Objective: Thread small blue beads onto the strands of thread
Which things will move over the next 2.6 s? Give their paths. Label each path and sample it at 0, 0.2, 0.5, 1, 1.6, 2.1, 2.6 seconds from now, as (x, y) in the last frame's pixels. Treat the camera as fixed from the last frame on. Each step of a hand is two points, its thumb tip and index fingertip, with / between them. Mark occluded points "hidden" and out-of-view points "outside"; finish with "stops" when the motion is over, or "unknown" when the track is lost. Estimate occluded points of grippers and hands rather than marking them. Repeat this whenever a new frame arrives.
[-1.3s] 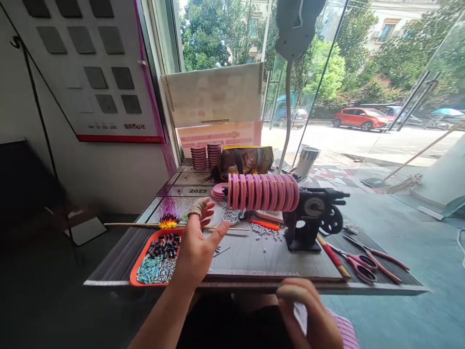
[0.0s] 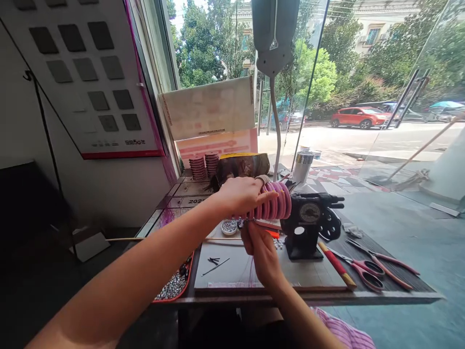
left hand: (280, 190)/(265, 184) (281, 189)/(261, 188) (281, 189)/(261, 187) (277, 186)/(256, 189) (277, 186)/(258, 186) (272, 184)/(265, 174) (291, 310)/(283, 304)
right hand: (250, 220)/(248, 238) (244, 222)/(247, 237) (253, 228)/(253, 244) (263, 221)/(262, 243) (273, 227)/(276, 252) (258, 296)/(247, 308) outside/(274, 317)

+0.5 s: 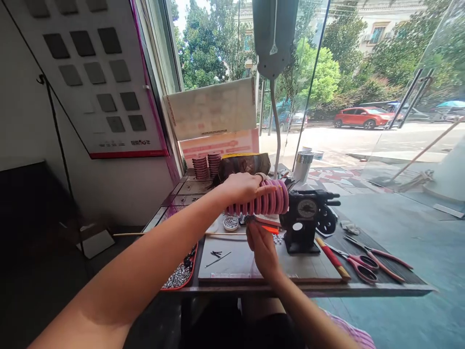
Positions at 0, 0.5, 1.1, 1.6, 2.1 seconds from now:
thin purple thread strands: (251, 260) (248, 260) (250, 267) (249, 268) (258, 266)
left hand: (279, 187)/(260, 187) (275, 185)/(256, 188) (275, 185)/(258, 185) (270, 182)/(264, 174) (287, 301)/(280, 296)
right hand: (252, 224)/(252, 240) (262, 217)/(261, 239) (271, 224)/(274, 248) (257, 287)/(246, 299) (276, 348)/(272, 312)

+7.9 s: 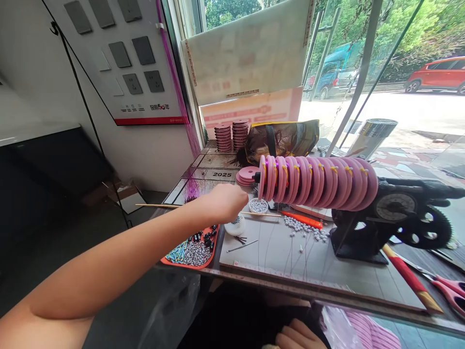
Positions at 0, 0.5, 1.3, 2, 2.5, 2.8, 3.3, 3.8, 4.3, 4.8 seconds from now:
bunch of small blue beads on wires: hidden hidden (165, 302) (206, 324) (211, 329) (208, 333) (210, 331) (209, 329) (209, 331) (217, 344)
thin purple thread strands: hidden (289, 268) (266, 312) outside outside stops
left hand: (229, 212)/(234, 216) (206, 186)/(212, 177) (182, 313)/(184, 300) (219, 339)/(222, 331) (227, 339)/(230, 335) (226, 337)/(225, 335) (225, 343)/(227, 348) (227, 340)/(227, 345) (227, 344)/(229, 348) outside

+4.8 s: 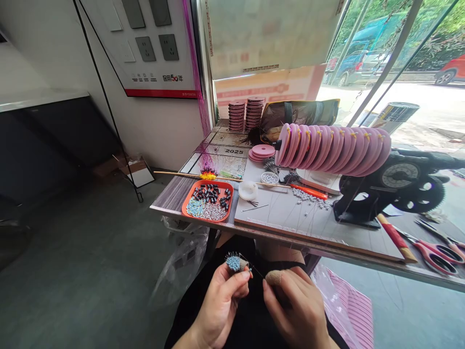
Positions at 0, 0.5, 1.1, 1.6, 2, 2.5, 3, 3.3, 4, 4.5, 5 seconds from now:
bunch of small blue beads on wires: (233, 263) (230, 265) (215, 255) (214, 252) (222, 251) (224, 250) (230, 251) (193, 235) (226, 252) (228, 253) (232, 257)
thin purple thread strands: (259, 273) (258, 275) (249, 263) (270, 260) (272, 263) (266, 263) (243, 251) (244, 257) (247, 269) (248, 271) (253, 269)
left hand: (250, 271)/(248, 273) (249, 272)/(243, 266) (238, 258)/(232, 253) (236, 255)/(231, 249) (243, 254)/(240, 250) (247, 253)/(242, 250) (243, 258)/(242, 262) (196, 225)/(195, 242) (240, 256)/(234, 263) (240, 259)/(238, 263) (243, 265)/(242, 272)
right hand: (270, 279)/(268, 291) (270, 280)/(267, 291) (260, 272)/(258, 275) (221, 252)/(218, 242) unknown

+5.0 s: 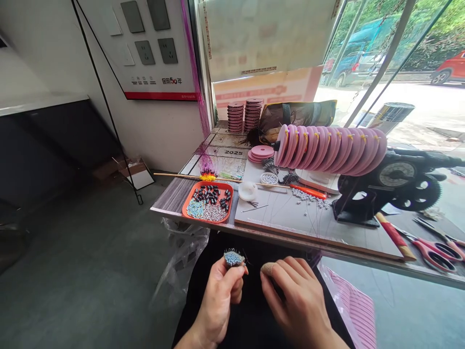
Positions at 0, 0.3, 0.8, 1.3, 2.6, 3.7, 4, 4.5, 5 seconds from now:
bunch of small blue beads on wires: (232, 258) (231, 261) (213, 249) hidden (209, 250) (209, 254) (215, 273) (235, 287) (205, 254)
thin purple thread strands: (254, 269) (256, 270) (244, 276) hidden (243, 276) (243, 276) (247, 275) (247, 272) (299, 255)
left hand: (244, 266)/(244, 272) (249, 264)/(250, 270) (226, 248)/(228, 258) (196, 209)/(196, 207) (236, 255)/(225, 242) (236, 259)/(226, 243) (236, 265)/(237, 264) (243, 277)/(250, 269) (238, 260)/(228, 247)
right hand: (266, 271)/(265, 282) (268, 272)/(264, 283) (257, 278)/(259, 295) (260, 276)/(256, 283) (264, 279)/(260, 292) (264, 281)/(260, 294) (266, 281)/(264, 294) (251, 271)/(254, 283) (257, 275)/(254, 283)

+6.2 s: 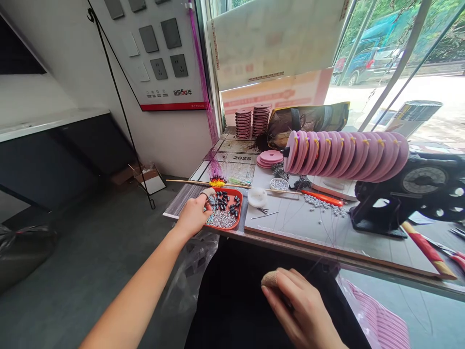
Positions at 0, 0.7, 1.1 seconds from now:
thin purple thread strands: (316, 266) (317, 272) (255, 285)
left hand: (209, 211)/(215, 203) (234, 279)/(237, 270) (245, 266)/(245, 271)
right hand: (269, 287)/(269, 297) (267, 293)/(268, 308) (270, 288)/(268, 301)

